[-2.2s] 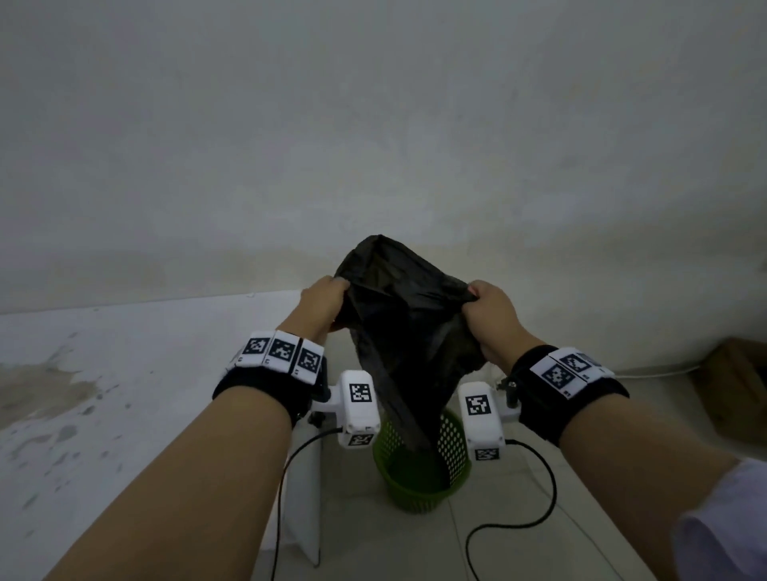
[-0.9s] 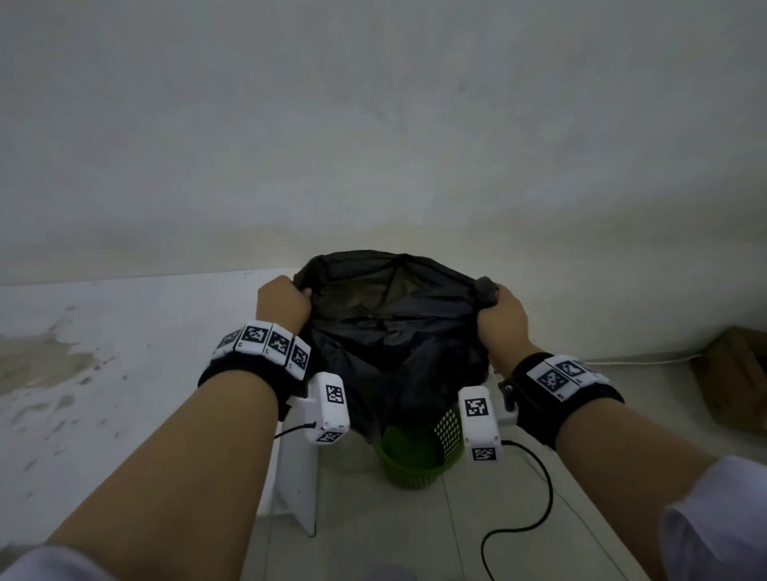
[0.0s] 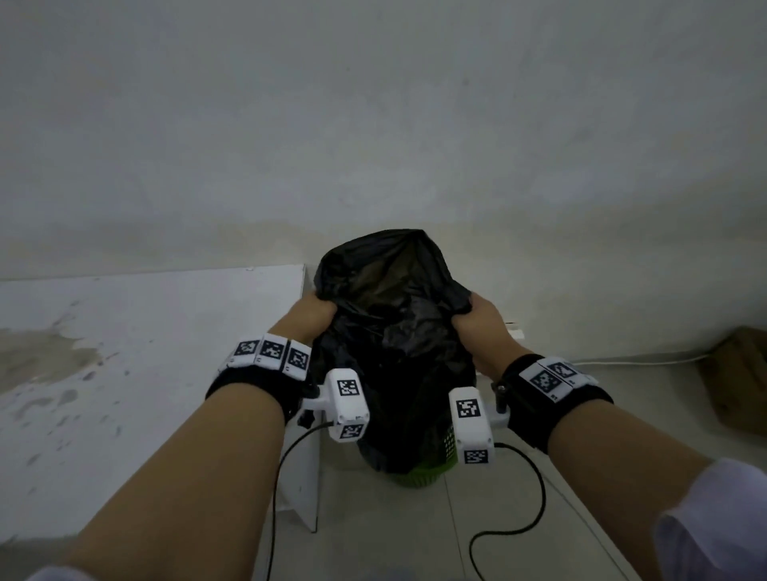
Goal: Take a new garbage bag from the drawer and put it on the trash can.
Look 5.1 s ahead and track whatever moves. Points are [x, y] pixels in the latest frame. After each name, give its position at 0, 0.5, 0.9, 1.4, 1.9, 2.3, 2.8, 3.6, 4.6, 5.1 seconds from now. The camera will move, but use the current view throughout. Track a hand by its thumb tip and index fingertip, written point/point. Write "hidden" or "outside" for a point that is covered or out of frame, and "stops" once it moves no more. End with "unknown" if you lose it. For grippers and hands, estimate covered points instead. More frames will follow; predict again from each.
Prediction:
black garbage bag: [393, 341] [391, 338] [400, 346] [403, 342] [427, 350] [436, 388] [428, 372] [421, 434] [433, 435] [430, 426]
left hand: [348, 306]/[344, 302] [277, 304]/[275, 302] [378, 313]/[342, 282] [287, 316]/[283, 313] [337, 334]/[333, 323] [344, 349]/[346, 358] [368, 359]/[362, 351] [389, 422]/[385, 412] [398, 399]/[398, 398] [377, 382]/[385, 383]
right hand: [448, 316]/[437, 304] [485, 331]/[483, 327] [441, 335]/[433, 311] [508, 339]/[503, 344] [497, 341]/[487, 327] [501, 358]/[495, 360] [479, 356]/[469, 333] [451, 425]/[442, 408] [467, 403]/[462, 396] [471, 399]/[467, 388]

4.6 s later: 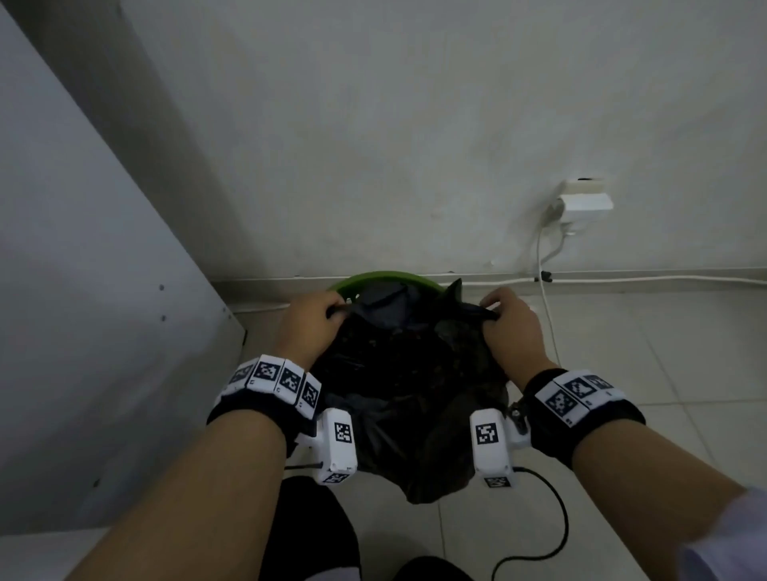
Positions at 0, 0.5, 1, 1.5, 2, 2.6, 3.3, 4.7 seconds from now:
black garbage bag: [410, 381] [406, 363] [400, 347] [398, 363] [399, 365] [407, 385] [396, 364] [380, 407]
green perforated trash can: [393, 359] [393, 359] [393, 359] [393, 359] [393, 359] [395, 379] [384, 367] [381, 415]
left hand: [342, 305]/[344, 303] [301, 269]/[319, 272] [299, 259]/[309, 257] [325, 283]/[316, 314] [344, 281]/[346, 288] [384, 297]/[359, 318] [321, 324]/[311, 325] [281, 441]/[299, 440]
right hand: [488, 320]/[480, 307] [498, 313]/[489, 292] [442, 306]/[437, 278] [427, 312]/[445, 302] [440, 286]/[443, 289] [429, 318]/[435, 323] [438, 317]/[451, 298] [424, 476]/[419, 471]

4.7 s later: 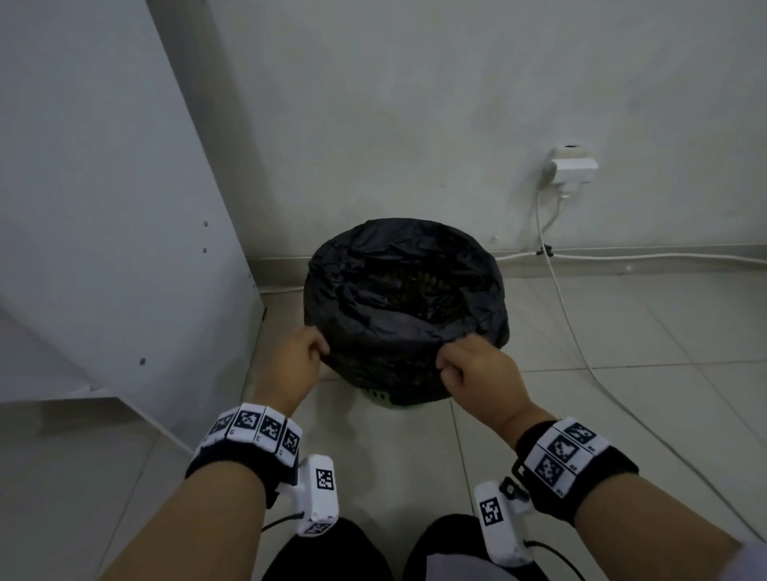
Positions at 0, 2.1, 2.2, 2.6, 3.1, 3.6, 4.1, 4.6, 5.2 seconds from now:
black garbage bag: [405, 309] hidden [407, 310] [408, 302] [414, 318] [408, 327] [413, 332] [401, 332] [404, 345]
green perforated trash can: [403, 321] [403, 321] [403, 321] [403, 321] [414, 327] [408, 335] [411, 342] [400, 339] [403, 351]
right hand: [449, 364]/[445, 366] [465, 429]/[448, 432] [463, 386]/[457, 402] [455, 357]/[440, 337] [448, 386]/[460, 378] [474, 380]/[485, 373] [432, 411]/[446, 405] [394, 293]/[377, 283] [412, 269]/[408, 227]

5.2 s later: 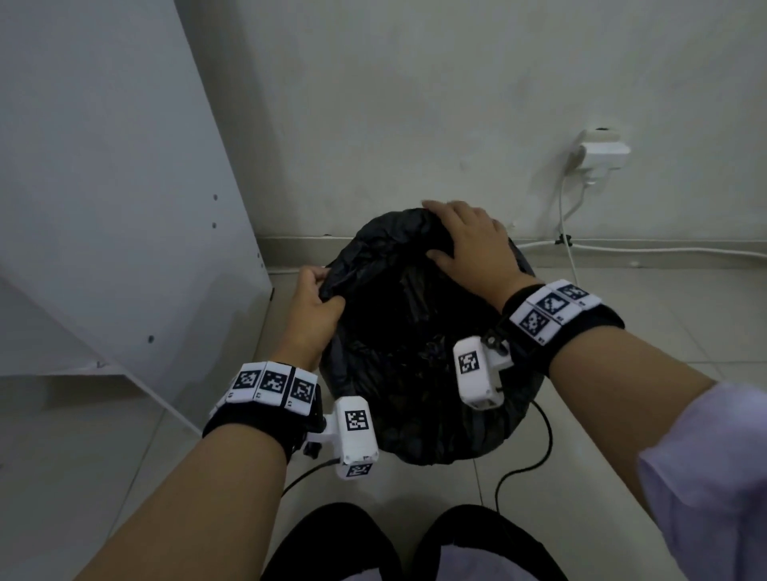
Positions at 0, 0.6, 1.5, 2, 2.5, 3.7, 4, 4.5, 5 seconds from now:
black garbage bag: [422, 333] [415, 322] [434, 334] [439, 317] [436, 338] [426, 322] [432, 321] [403, 301] [401, 304]
green perforated trash can: [422, 339] [417, 329] [439, 342] [439, 330] [432, 342] [425, 330] [434, 329] [409, 313] [403, 318]
left hand: [341, 301]/[339, 279] [348, 305]/[316, 304] [345, 309]/[346, 305] [343, 307]/[346, 303] [346, 303]/[350, 289] [340, 295]/[343, 288] [341, 294]/[341, 296] [332, 298]/[334, 308] [332, 294]/[316, 301]
right hand: [434, 254]/[431, 208] [495, 246]/[501, 251] [468, 365]/[460, 330] [370, 383]/[360, 379] [433, 315]/[450, 292] [461, 281]/[468, 242] [452, 340]/[462, 339] [453, 362]/[442, 331] [402, 346]/[386, 319]

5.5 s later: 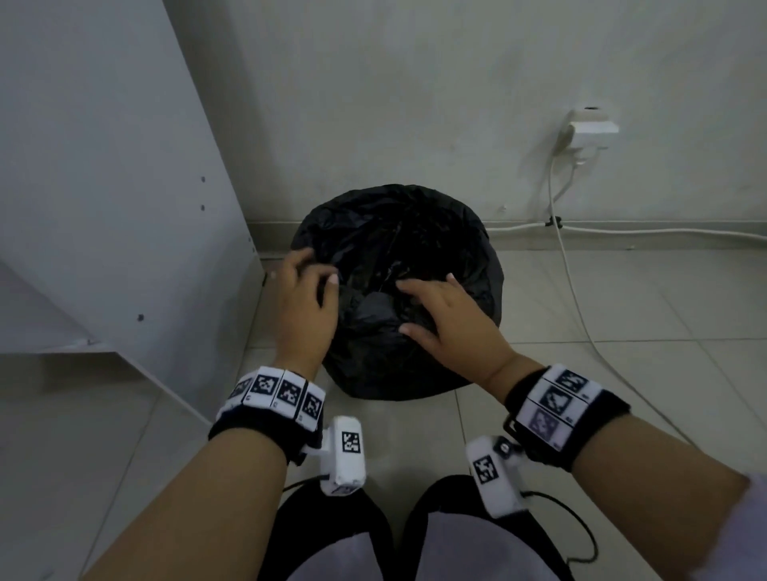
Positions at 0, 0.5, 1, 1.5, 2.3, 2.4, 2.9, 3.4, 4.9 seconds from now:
black garbage bag: [398, 287] [398, 281] [392, 278] [391, 279] [389, 274] [389, 273] [389, 270] [387, 272] [381, 262]
left hand: [334, 276]/[330, 268] [372, 301]/[365, 290] [404, 328]/[398, 318] [403, 325]/[401, 313] [386, 314]/[382, 307] [385, 313]/[379, 306] [394, 303]/[385, 300] [311, 328]/[279, 308] [367, 347]/[369, 335]
right hand: [402, 325]/[400, 289] [436, 340]/[437, 305] [448, 314]/[488, 266] [448, 281]/[466, 254] [450, 331]/[446, 314] [451, 323]/[446, 321] [441, 325]/[431, 330] [436, 340]/[434, 330] [403, 343]/[406, 330]

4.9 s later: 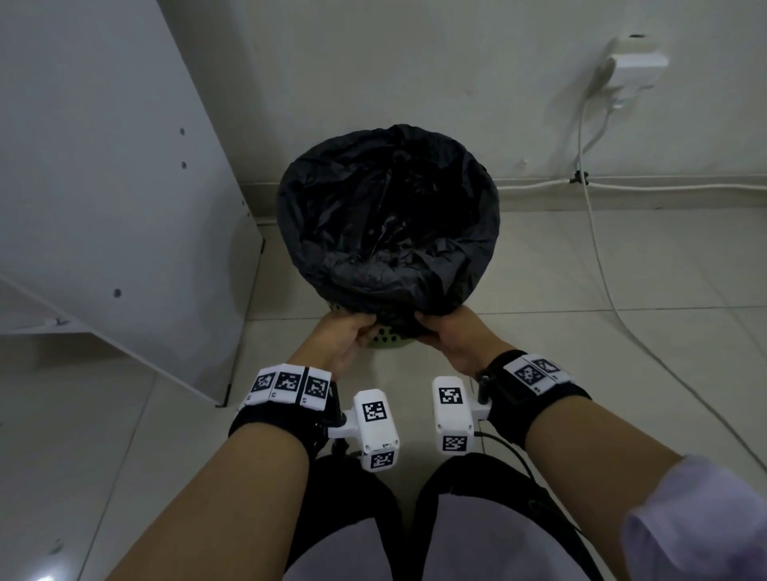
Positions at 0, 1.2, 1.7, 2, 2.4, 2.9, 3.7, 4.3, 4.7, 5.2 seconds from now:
black garbage bag: [388, 225] [385, 210] [386, 206] [385, 205] [383, 206] [383, 201] [383, 196] stops
left hand: [375, 320]/[376, 307] [406, 272]/[414, 249] [403, 270]/[409, 253] [406, 269]/[410, 253] [406, 270]/[412, 252] [409, 270]/[411, 251] [379, 246]/[385, 228] [333, 272]/[336, 273] [321, 262]/[332, 262] [334, 268]/[337, 272]
right hand: [414, 315]/[416, 300] [423, 290]/[417, 286] [431, 305]/[429, 293] [437, 279]/[428, 274] [419, 277]/[407, 270] [422, 277]/[417, 261] [430, 246]/[420, 248] [417, 246]/[411, 248] [415, 245]/[409, 246] [412, 245]/[405, 245]

